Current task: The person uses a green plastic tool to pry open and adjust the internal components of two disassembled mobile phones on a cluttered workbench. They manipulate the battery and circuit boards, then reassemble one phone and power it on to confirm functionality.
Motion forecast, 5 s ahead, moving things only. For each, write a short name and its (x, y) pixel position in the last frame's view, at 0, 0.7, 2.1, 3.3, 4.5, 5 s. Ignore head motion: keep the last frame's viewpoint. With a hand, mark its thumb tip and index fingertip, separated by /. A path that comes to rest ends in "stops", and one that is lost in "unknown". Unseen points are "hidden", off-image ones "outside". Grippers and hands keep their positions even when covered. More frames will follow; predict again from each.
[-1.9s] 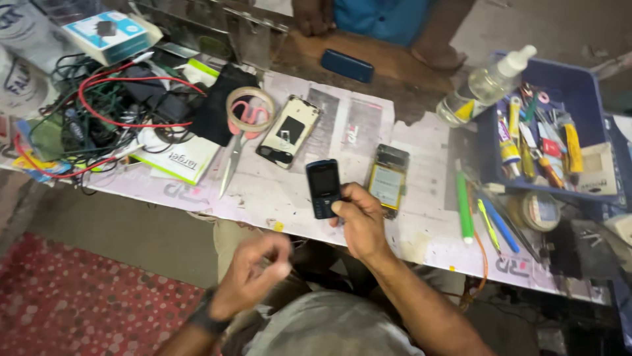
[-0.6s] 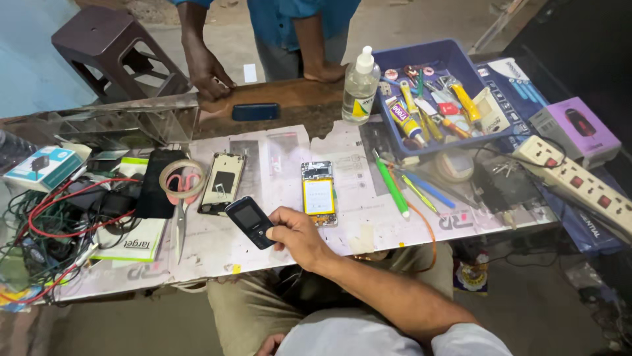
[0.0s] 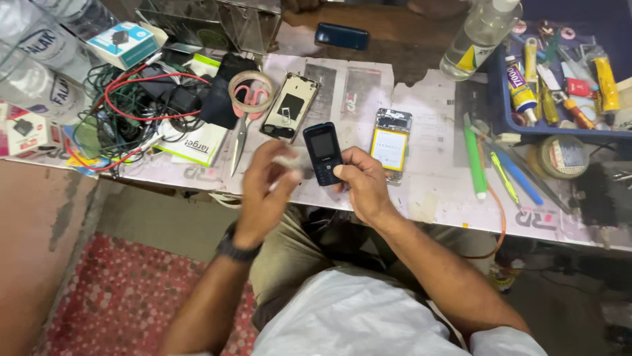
left hand: (296, 180)/(287, 153) (321, 160)/(326, 140) stops

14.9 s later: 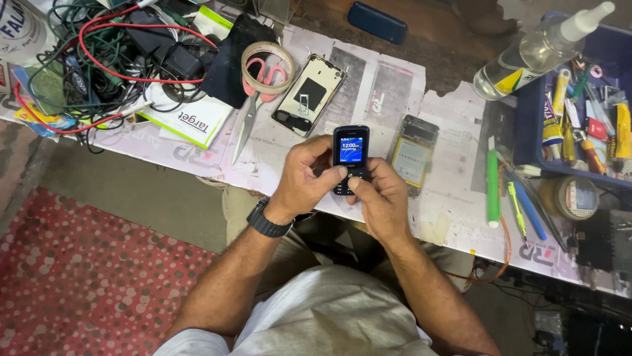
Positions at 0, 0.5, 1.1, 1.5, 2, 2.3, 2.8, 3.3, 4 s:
black and blue keypad phone: (351, 160) (350, 160) (350, 159) (350, 159) (332, 156) (332, 166) (336, 168) (326, 159) (335, 158)
small flat phone battery: hidden hidden hidden hidden (331, 167) (330, 177) (328, 179) (419, 146) (458, 155)
left hand: (342, 171)/(348, 150) (342, 171)/(347, 152) (342, 171)/(348, 151) (342, 170)/(349, 147) (318, 149)/(343, 145) (324, 153)/(337, 147) (327, 153)/(343, 161) (324, 151)/(342, 142) (321, 142)/(349, 139)
right hand: (354, 180)/(352, 170) (354, 180)/(352, 170) (354, 180)/(352, 170) (354, 179)/(353, 169) (327, 183)/(337, 153) (329, 182)/(342, 155) (330, 189)/(349, 171) (416, 154)/(426, 138) (497, 197)/(512, 195)

